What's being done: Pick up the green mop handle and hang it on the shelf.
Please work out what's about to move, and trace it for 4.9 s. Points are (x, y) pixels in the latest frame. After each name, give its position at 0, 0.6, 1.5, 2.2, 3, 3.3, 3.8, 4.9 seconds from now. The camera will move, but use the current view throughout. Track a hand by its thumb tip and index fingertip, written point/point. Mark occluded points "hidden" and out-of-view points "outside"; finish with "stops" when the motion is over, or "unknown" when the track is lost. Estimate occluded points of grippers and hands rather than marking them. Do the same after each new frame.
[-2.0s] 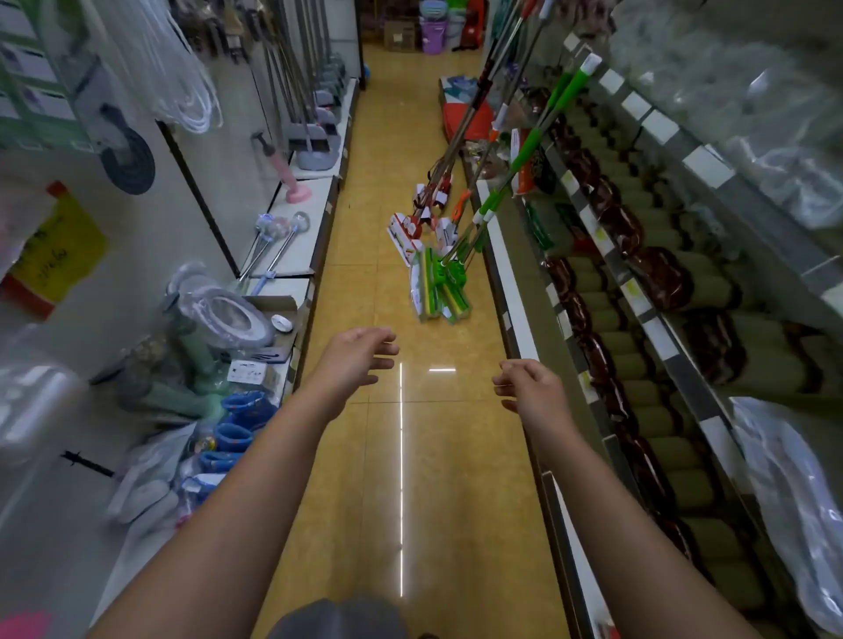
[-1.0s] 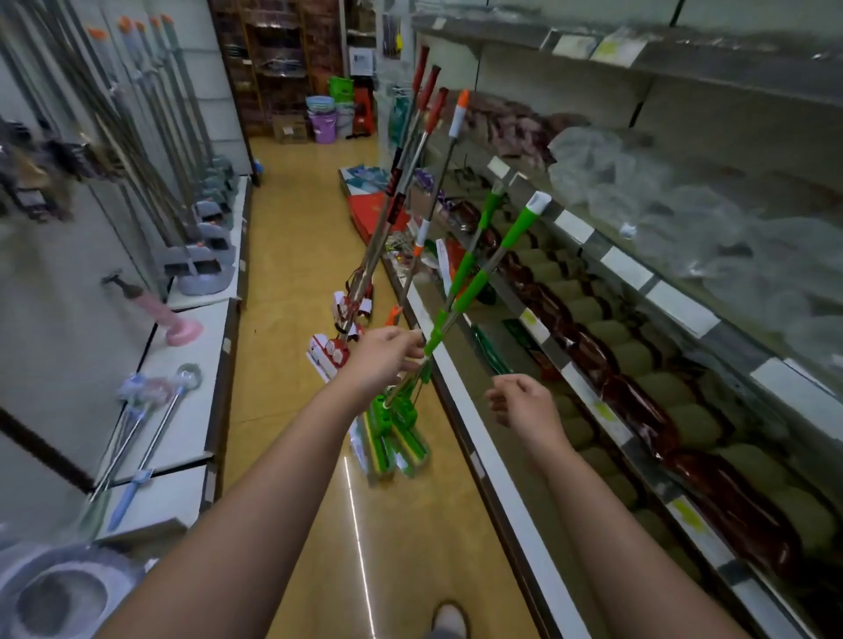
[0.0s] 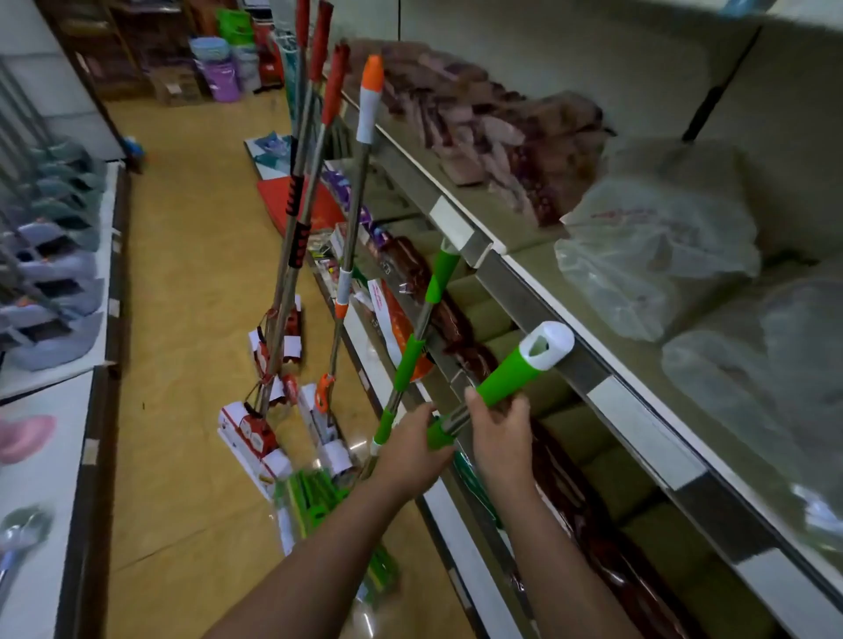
green sponge mop with white tip: (436, 436) (380, 430) (80, 395) outside (58, 97) (84, 69) (105, 0) outside
left hand: (458, 442)/(437, 399) (388, 424)/(382, 411) outside outside outside (33, 9)/outside outside outside
right hand: (468, 388)/(489, 377) (354, 377)/(369, 389) outside outside (1, 73)/outside (38, 45)/(41, 41) outside outside

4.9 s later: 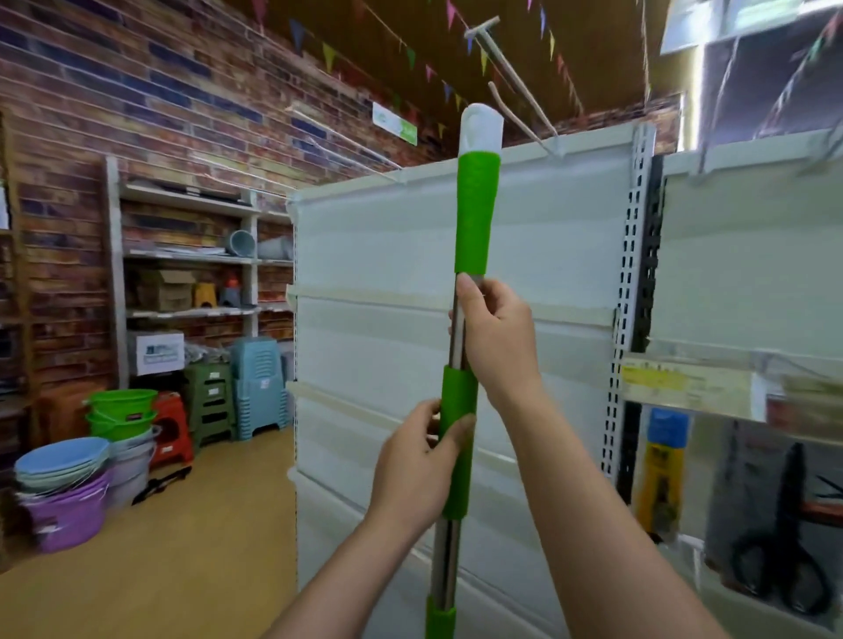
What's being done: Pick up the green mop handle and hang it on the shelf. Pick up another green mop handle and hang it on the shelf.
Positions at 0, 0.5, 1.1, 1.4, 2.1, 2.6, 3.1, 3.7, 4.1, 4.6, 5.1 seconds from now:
green sponge mop with white tip: (454, 494) (449, 379) (449, 361) (462, 368) (496, 356) (510, 352) (503, 353) (521, 565) stops
left hand: (471, 411)/(466, 405) (478, 325)/(475, 324) (490, 309)/(479, 311) (501, 311)/(488, 316) (528, 311)/(520, 315) (544, 314)/(535, 314) (517, 344)/(515, 344) outside unknown
right hand: (458, 273)/(449, 299) (463, 214)/(462, 237) (479, 197)/(467, 216) (494, 203)/(483, 221) (519, 226)/(514, 244) (535, 232)/(526, 251) (546, 332)/(539, 330) outside unknown

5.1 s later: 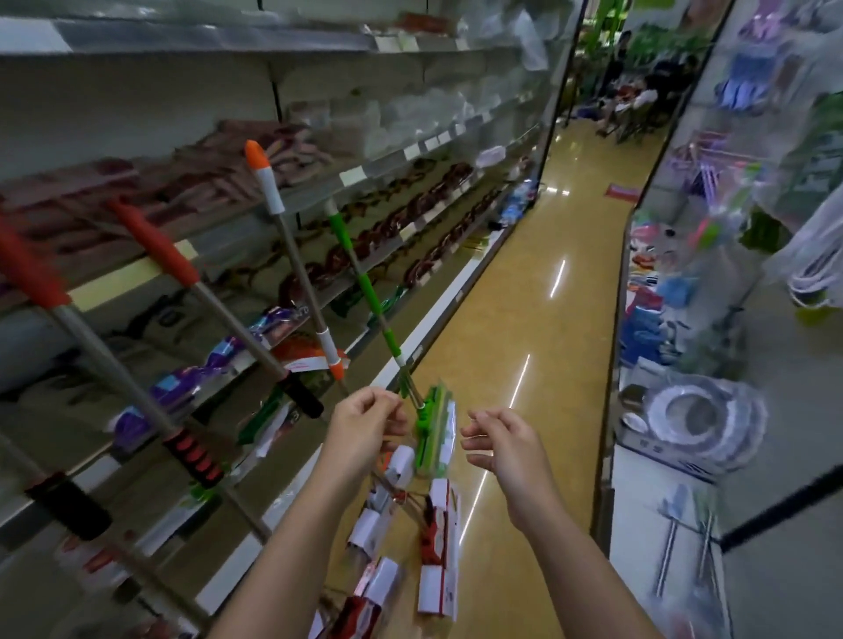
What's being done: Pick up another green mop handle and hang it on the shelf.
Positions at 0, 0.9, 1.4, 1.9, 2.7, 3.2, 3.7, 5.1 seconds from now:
green sponge mop with white tip: (377, 310) (377, 310) (373, 310) (385, 319) (430, 253) (479, 245) (592, 396) hidden
left hand: (393, 396)/(405, 406) (394, 242)/(401, 237) (360, 256)/(349, 263) (371, 267)/(368, 272) (434, 188)/(436, 196) (486, 148)/(495, 169) (662, 223)/(656, 260) unknown
right hand: (479, 411)/(463, 413) (428, 220)/(424, 222) (352, 225)/(349, 231) (356, 230)/(359, 234) (439, 110)/(428, 128) (540, 18)/(523, 48) (824, 105)/(811, 151) unknown

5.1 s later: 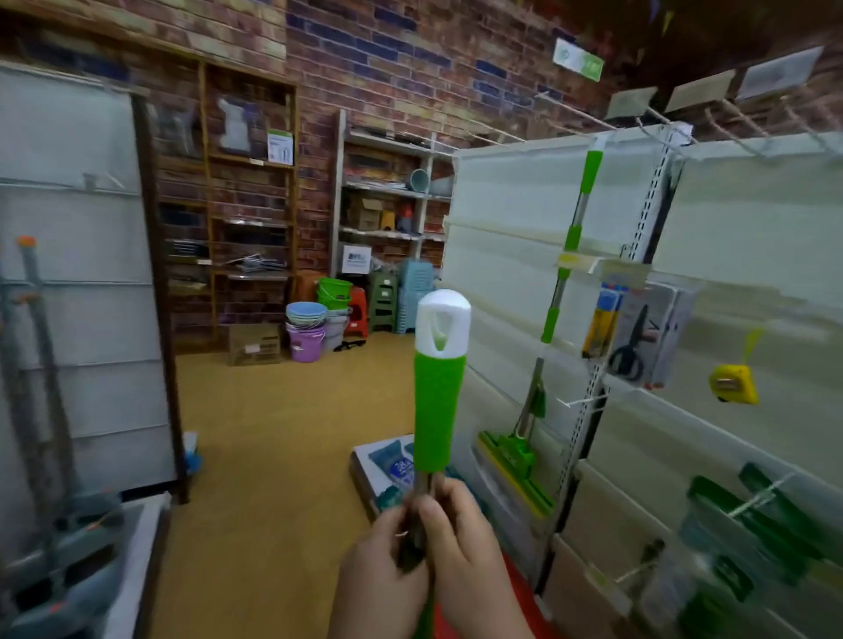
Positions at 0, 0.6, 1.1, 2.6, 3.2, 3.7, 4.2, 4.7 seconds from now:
green sponge mop with white tip: (421, 606) (411, 351) (435, 279) (491, 242) (512, 251) (524, 251) (527, 257) (524, 268)
left hand: (443, 534)/(443, 518) (433, 343)/(434, 336) (468, 272)/(470, 275) (533, 213)/(533, 217) (554, 223)/(557, 232) (565, 227)/(563, 231) (552, 236)/(556, 236) (547, 341)/(543, 341)
right hand: (417, 496)/(403, 491) (429, 314)/(422, 315) (468, 245)/(461, 251) (531, 178)/(535, 195) (552, 192)/(551, 208) (553, 193)/(566, 213) (559, 227)/(558, 228) (548, 342)/(537, 340)

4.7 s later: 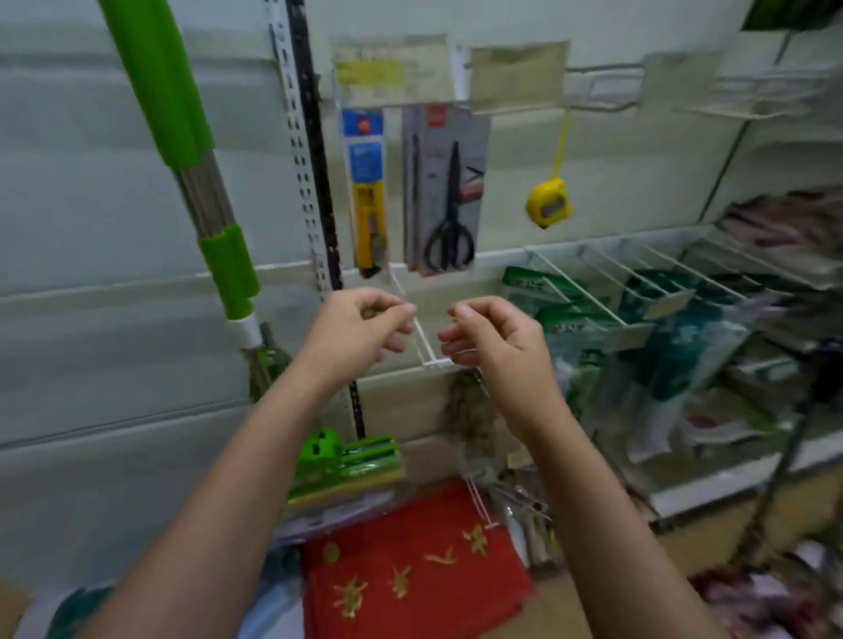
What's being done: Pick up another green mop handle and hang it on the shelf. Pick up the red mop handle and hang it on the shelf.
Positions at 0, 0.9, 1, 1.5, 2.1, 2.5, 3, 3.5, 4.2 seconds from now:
left hand: (409, 302)/(414, 311) outside outside outside outside outside outside outside outside
right hand: (454, 307)/(448, 321) outside outside outside outside outside outside outside outside

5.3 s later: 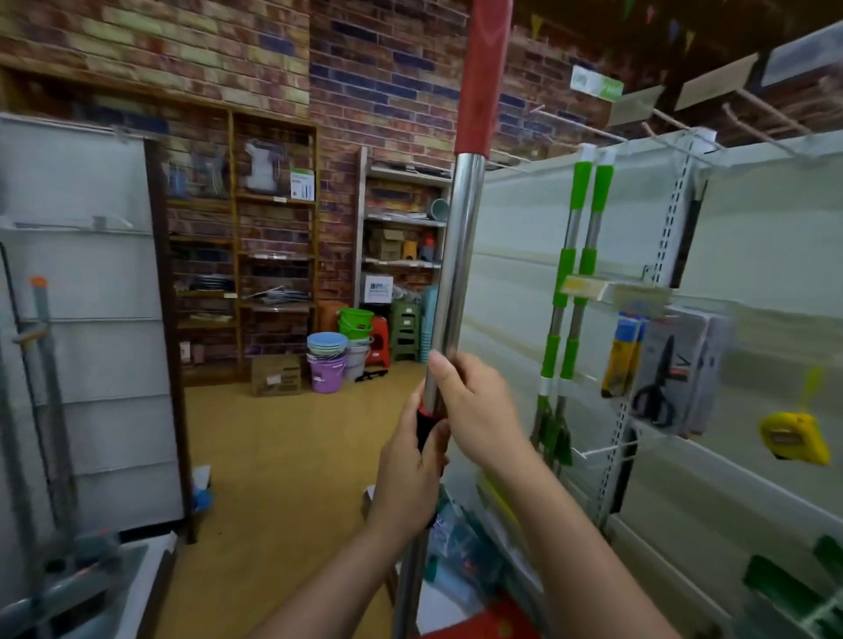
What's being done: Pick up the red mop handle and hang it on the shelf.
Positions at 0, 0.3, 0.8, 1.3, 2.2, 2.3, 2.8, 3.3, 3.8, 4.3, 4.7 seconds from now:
red-handled steel mop with black grip: (427, 455) (420, 402) (420, 328) (434, 300) (445, 297) (446, 297) (444, 299) (447, 297) (465, 301) (488, 301) (498, 302)
left hand: (446, 412)/(444, 372) (427, 358)/(427, 335) (425, 299)/(428, 291) (440, 278)/(442, 282) (450, 279)/(454, 276) (451, 279)/(455, 276) (450, 277)/(454, 279) (453, 277)/(454, 282) (472, 282)/(468, 287) (495, 283)/(492, 288) (505, 282)/(505, 288)
right hand: (431, 344)/(425, 374) (413, 314)/(416, 338) (418, 269)/(418, 282) (436, 239)/(438, 243) (443, 241)/(446, 240) (445, 242)/(448, 241) (445, 243)/(449, 241) (450, 241)/(457, 238) (472, 247)/(473, 251) (492, 251)/(497, 253) (502, 252)/(507, 254)

